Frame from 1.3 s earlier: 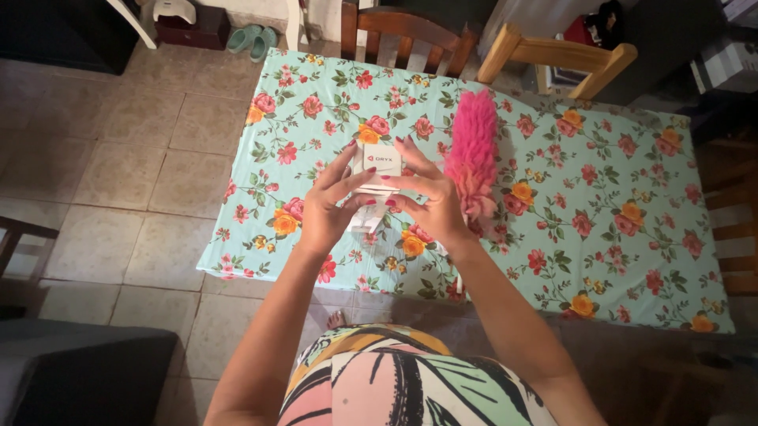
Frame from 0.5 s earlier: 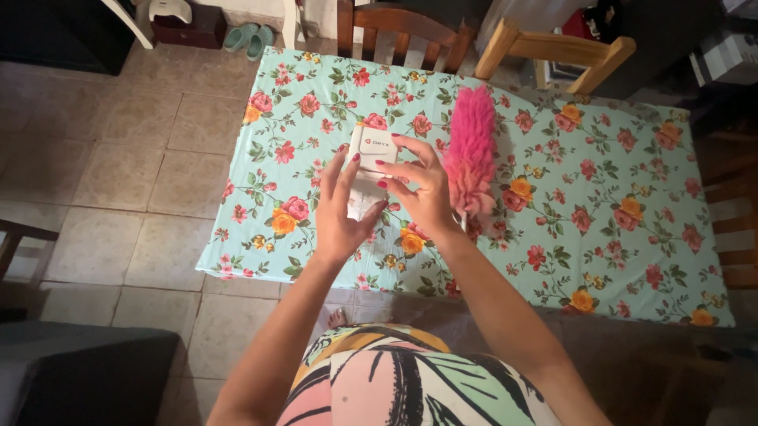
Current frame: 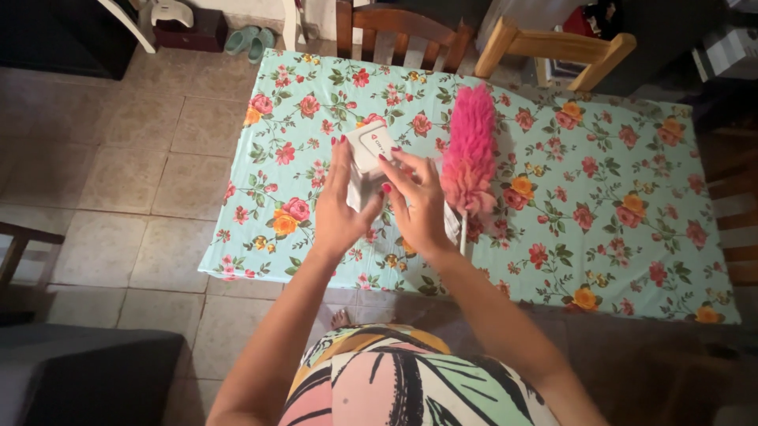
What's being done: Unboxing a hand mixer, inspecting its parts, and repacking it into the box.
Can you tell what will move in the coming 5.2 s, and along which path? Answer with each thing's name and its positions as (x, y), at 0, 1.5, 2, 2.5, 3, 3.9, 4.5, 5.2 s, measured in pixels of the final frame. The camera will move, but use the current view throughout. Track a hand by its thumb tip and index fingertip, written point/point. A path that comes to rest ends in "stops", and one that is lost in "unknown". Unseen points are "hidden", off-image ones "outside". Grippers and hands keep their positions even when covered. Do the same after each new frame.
white hand mixer box: (371, 168) (343, 166) (343, 165) (340, 172) (339, 195) (319, 210) (287, 198) (318, 207)
small white wiping cloth: (451, 222) (427, 210) (348, 113) (379, 220) (382, 166) (375, 214) (367, 217) (394, 211)
left hand: (382, 192)/(346, 143) (330, 139)/(299, 104) (323, 138)/(291, 108) (323, 158)/(290, 122) (319, 202)/(308, 147) (297, 231)/(279, 175) (227, 192)/(192, 183) (287, 221)/(247, 205)
right hand: (389, 180)/(379, 159) (427, 221)/(423, 200) (305, 167)/(328, 124) (371, 235)/(388, 196) (392, 187)/(384, 152) (358, 235)/(366, 199) (349, 217)/(359, 204) (399, 212)/(406, 212)

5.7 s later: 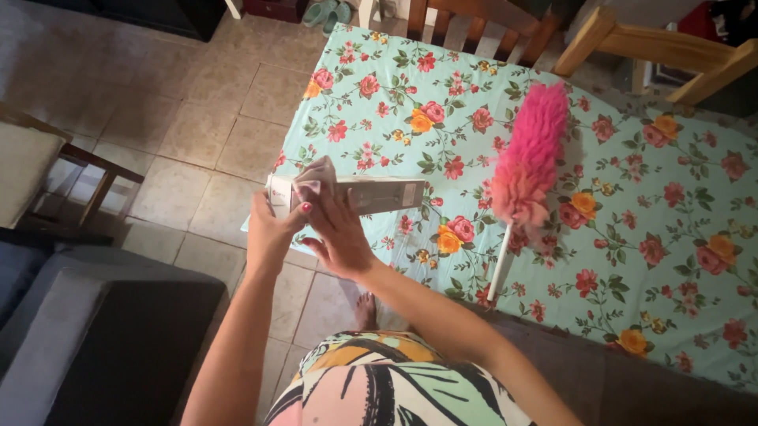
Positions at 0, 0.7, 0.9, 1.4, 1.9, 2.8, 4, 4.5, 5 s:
white hand mixer box: (349, 195) (349, 197) (358, 191) (368, 177) (346, 165) (360, 176) (407, 153) (405, 150) (386, 149)
small white wiping cloth: (315, 179) (411, 204) (417, 202) (405, 191) (360, 138) (415, 200) (412, 104) (408, 108) (416, 114)
left hand: (309, 200)/(277, 197) (324, 199)/(266, 168) (336, 227)/(279, 161) (362, 206)/(332, 165) (345, 184)/(314, 164) (355, 194)/(322, 144) (429, 185)/(391, 137) (420, 180)/(390, 108) (397, 155)/(380, 108)
right hand: (298, 237)/(299, 199) (388, 220)/(424, 182) (395, 213)/(425, 189) (395, 198)/(402, 183) (342, 196)/(355, 147) (404, 217)/(413, 191) (427, 154)/(413, 119) (430, 135)/(421, 103) (411, 145)/(408, 112)

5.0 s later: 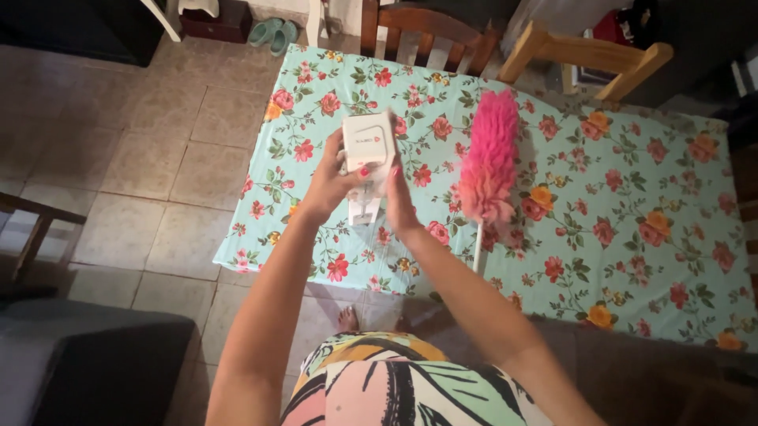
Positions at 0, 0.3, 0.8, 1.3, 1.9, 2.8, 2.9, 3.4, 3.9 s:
white hand mixer box: (367, 163) (347, 168) (358, 162) (370, 149) (378, 166) (419, 178) (426, 179) (463, 182) (480, 192)
small white wiping cloth: (393, 128) (396, 192) (398, 256) (422, 241) (428, 226) hidden hidden hidden (423, 226)
left hand: (378, 168)/(355, 124) (339, 140)/(332, 120) (337, 104)/(328, 102) (353, 92)/(335, 79) (361, 96)/(362, 101) (415, 152)/(404, 98) (425, 151)/(417, 98) (471, 153)/(466, 99) (493, 157)/(502, 109)
right hand: (395, 158)/(385, 126) (362, 210)/(368, 171) (396, 228)/(395, 225) (411, 246)/(418, 237) (404, 253)/(401, 217) (415, 268)/(421, 222) (421, 266)/(428, 224) (439, 271)/(446, 232) (437, 272)/(455, 241)

